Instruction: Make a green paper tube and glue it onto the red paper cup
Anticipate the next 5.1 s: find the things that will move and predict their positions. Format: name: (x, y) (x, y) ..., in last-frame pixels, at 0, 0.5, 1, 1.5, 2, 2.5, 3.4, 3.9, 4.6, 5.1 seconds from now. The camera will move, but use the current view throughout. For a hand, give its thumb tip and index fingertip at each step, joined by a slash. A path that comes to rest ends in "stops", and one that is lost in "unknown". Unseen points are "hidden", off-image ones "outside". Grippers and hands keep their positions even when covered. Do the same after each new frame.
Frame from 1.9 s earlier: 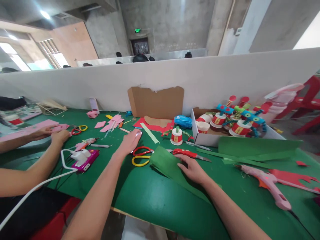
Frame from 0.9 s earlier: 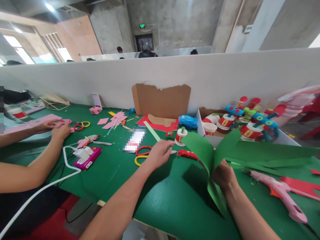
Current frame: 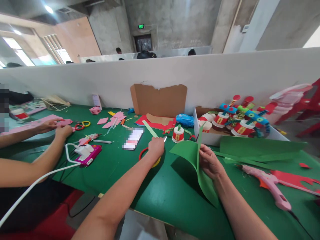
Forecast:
green paper strip: (193, 162) (193, 168) (194, 175) (187, 179) (178, 168) (176, 169) (173, 183) (160, 186) stops
green paper strip: (202, 167) (201, 168) (199, 169) (190, 173) (191, 166) (188, 169) (183, 166) (187, 166) (188, 166) (189, 167)
scissors with red and yellow handles: (152, 153) (154, 146) stops
left hand: (161, 143)/(162, 143) (180, 158)/(176, 165) (180, 166)/(188, 151) (184, 151)/(180, 156) (178, 143)/(177, 154) (183, 156)/(183, 148) (183, 157)/(184, 153) (178, 165)/(181, 159) (180, 163)/(182, 160) (179, 165)/(182, 163)

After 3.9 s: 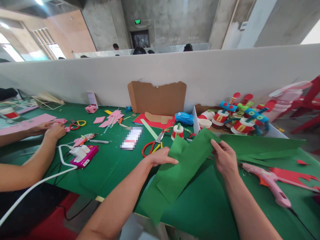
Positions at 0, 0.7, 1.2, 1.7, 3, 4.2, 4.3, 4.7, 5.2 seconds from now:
green paper strip: (160, 187) (161, 187) (160, 184) (159, 184) (166, 183) (191, 185) (191, 185) (182, 179) (184, 187)
green paper strip: (187, 165) (188, 164) (188, 165) (190, 164) (189, 157) (191, 156) (199, 161) (211, 177) (216, 175)
left hand: (179, 165)/(181, 159) (180, 163)/(182, 159) (179, 165)/(183, 162) (179, 164)/(183, 163) (181, 159)/(183, 155) (175, 144)/(174, 141) (174, 145)/(174, 140) (169, 145)/(168, 141) (166, 148)/(167, 147)
right hand: (210, 140)/(212, 142) (201, 143)/(201, 142) (207, 142)/(208, 143) unknown

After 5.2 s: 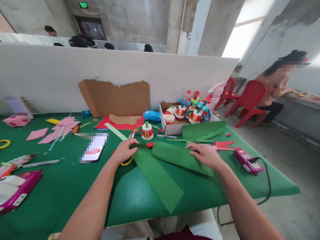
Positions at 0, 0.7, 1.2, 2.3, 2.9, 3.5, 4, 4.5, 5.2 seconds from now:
green paper strip: (158, 177) (159, 179) (159, 179) (159, 176) (164, 187) (163, 187) (157, 181) (158, 181) (156, 182)
green paper strip: (181, 157) (184, 139) (189, 144) stops
left hand: (137, 147)/(138, 146) (137, 149)/(140, 147) (139, 149)/(140, 147) (134, 165)/(125, 170) (143, 193)/(155, 187) (148, 193)/(154, 186) (128, 189)/(133, 188) (130, 179)/(127, 182) (133, 181)/(122, 191)
right hand: (191, 151)/(185, 149) (195, 140)/(191, 137) (159, 148)/(157, 141) (182, 169)/(178, 162) (165, 189)/(157, 190) (162, 192)/(155, 187) (184, 183)/(178, 184) (188, 175)/(187, 178) (173, 189)/(178, 180)

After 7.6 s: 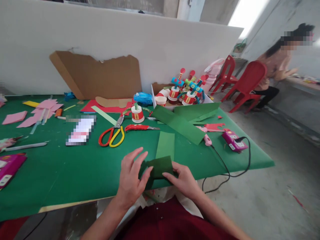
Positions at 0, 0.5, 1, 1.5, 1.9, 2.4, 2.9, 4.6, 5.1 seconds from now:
green paper strip: (162, 160) (163, 161) (155, 165) (155, 160) (157, 159) (151, 142) (139, 133) (142, 134) (141, 134)
left hand: (149, 166)/(148, 151) (154, 182)/(153, 144) (150, 162)/(146, 173) (149, 154)/(144, 159) (153, 149)/(151, 140) (150, 135)/(149, 134) (140, 122)/(139, 121) (141, 120)/(138, 124) (141, 120)/(138, 124)
right hand: (163, 173)/(161, 171) (171, 168)/(169, 172) (161, 160)/(164, 164) (163, 162)/(160, 154) (163, 164)/(159, 157) (162, 137)/(167, 127) (145, 121)/(146, 122) unknown

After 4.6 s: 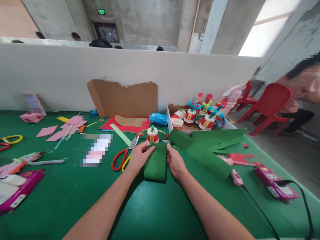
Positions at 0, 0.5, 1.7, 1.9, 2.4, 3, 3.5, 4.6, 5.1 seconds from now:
green paper strip: (156, 162) (156, 163) (157, 160) (157, 160) (158, 162) (159, 162) (153, 169) (158, 144) (157, 147)
left hand: (157, 147)/(153, 150) (156, 147)/(152, 150) (156, 144)/(153, 145) (155, 144)/(152, 146) (154, 144)/(151, 146) (155, 146)/(151, 147) (156, 150)/(154, 151) (153, 146)/(147, 131) (150, 144)/(146, 132)

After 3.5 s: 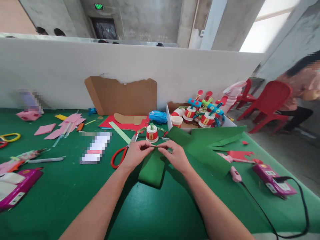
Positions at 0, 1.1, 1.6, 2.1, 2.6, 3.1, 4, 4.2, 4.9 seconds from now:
green paper strip: (153, 167) (158, 142) (156, 144) (157, 179) (156, 184) (153, 187) (153, 182) (159, 185) (154, 187)
left hand: (156, 148)/(154, 148) (152, 144)/(146, 128) (150, 142)/(145, 129) (139, 162)/(141, 149) (183, 211)/(175, 186) (180, 209)/(178, 183) (179, 199)/(168, 171) (180, 205)/(164, 173) (155, 217)/(140, 184)
right hand: (159, 148)/(156, 147) (173, 138)/(171, 141) (171, 138)/(170, 141) (170, 166)/(168, 172) (174, 170)/(173, 176) (159, 196)/(155, 171) (163, 192)/(154, 175) (162, 192)/(154, 176) (164, 188)/(157, 171)

